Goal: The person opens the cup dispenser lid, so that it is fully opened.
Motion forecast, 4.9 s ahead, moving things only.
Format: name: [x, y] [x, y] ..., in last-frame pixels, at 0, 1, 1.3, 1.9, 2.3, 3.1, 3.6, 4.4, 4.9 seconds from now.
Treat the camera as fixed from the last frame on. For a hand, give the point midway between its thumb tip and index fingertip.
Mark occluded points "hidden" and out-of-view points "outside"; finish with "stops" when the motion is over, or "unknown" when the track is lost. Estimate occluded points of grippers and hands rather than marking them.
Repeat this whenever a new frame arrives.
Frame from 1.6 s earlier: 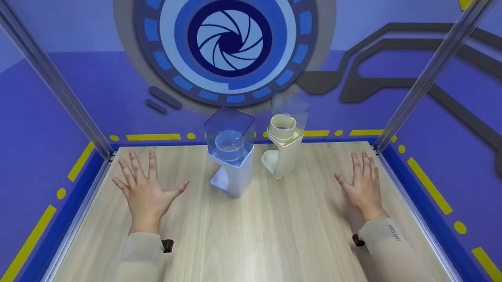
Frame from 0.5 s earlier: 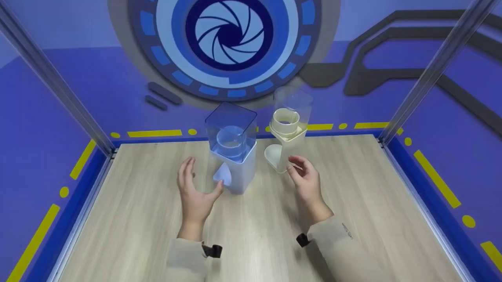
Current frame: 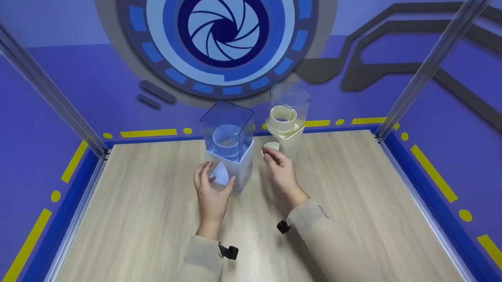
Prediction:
light blue cup dispenser body: [231, 163] [231, 162] [230, 165] [232, 166] [233, 167] [233, 170] [234, 174] [238, 181] [238, 182]
blue translucent dispenser lid: [227, 128] [228, 129] [226, 131] [228, 133] [229, 134] [230, 138] [232, 141] [237, 149] [237, 150]
left hand: [228, 173] [234, 171] [229, 173] [227, 175] [228, 176] [222, 175] [218, 173] [217, 170] [227, 182]
right hand: [267, 155] [256, 151] [255, 157] [255, 163] [255, 166] [253, 174] [249, 182] [244, 194] [268, 154]

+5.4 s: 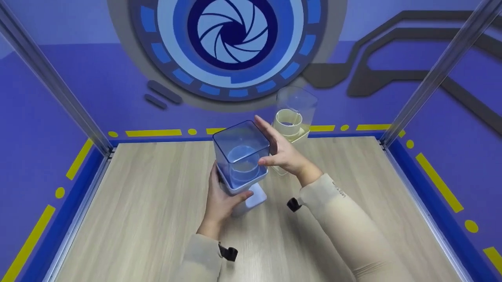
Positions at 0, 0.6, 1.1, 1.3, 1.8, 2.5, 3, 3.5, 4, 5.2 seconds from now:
blue translucent dispenser lid: [242, 152] [246, 158] [246, 160] [246, 160] [245, 160] [260, 148] [295, 136] [286, 134] [267, 127] [243, 137]
right hand: [260, 140] [257, 153] [256, 155] [258, 156] [259, 156] [276, 146] [311, 134] [300, 133] [279, 129] [256, 137]

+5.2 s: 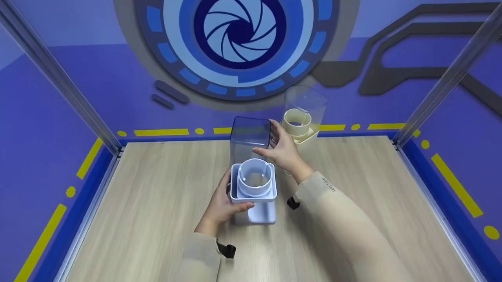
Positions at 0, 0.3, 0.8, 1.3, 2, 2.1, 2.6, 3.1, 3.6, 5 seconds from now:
blue translucent dispenser lid: [250, 139] [248, 145] [246, 149] stops
left hand: [248, 187] [248, 187] [247, 187] [247, 187] [245, 187] [244, 186] [248, 182] [291, 191] [314, 170] [297, 145]
right hand: [264, 138] [261, 145] [261, 151] [261, 153] [273, 166] [276, 167] [293, 170] [317, 161] [327, 149] [320, 132]

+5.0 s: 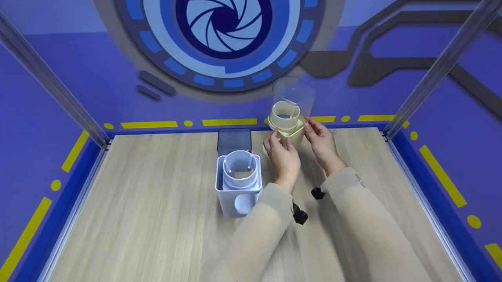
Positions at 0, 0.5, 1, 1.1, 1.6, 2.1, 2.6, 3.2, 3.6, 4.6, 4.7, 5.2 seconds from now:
cream cup dispenser body: [286, 134] [291, 139] [293, 144] [294, 145] [299, 149] [302, 155] [302, 157] [303, 157] [305, 159] [315, 179] stops
clear dispenser lid: [293, 103] [298, 108] [300, 115] [302, 116] [306, 119] [311, 124] [312, 127] [312, 127] [315, 129] [328, 150] [328, 150] [332, 154]
left hand: [285, 137] [289, 143] [291, 149] [292, 150] [291, 152] [286, 151] [287, 151] [301, 160] [304, 161] [307, 176] stops
right hand: [309, 124] [313, 129] [316, 136] [317, 137] [320, 146] [317, 161] [327, 163] [331, 135] [332, 142] [339, 173] [339, 173] [348, 144]

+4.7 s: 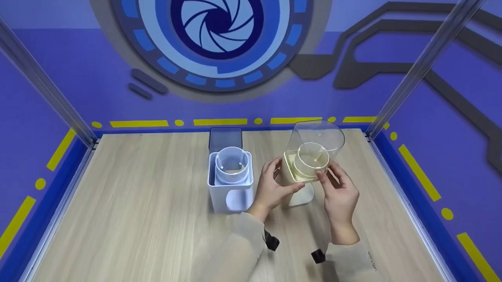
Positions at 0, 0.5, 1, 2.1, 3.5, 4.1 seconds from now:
clear dispenser lid: [316, 146] [320, 149] [318, 148] [317, 148] [319, 147] [329, 132]
right hand: [326, 169] [335, 140] [324, 145] [322, 144] [324, 143] [337, 129]

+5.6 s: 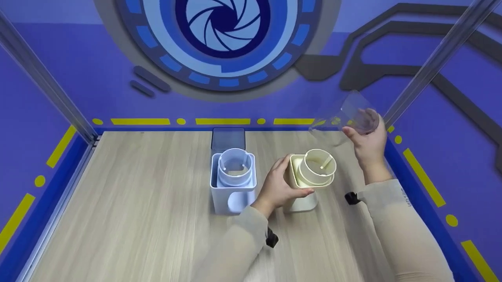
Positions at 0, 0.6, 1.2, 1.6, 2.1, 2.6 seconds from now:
clear dispenser lid: [347, 119] [329, 131] [319, 140] [319, 142] stops
right hand: [354, 120] [339, 134] [330, 144] [329, 147] [333, 146] [348, 145]

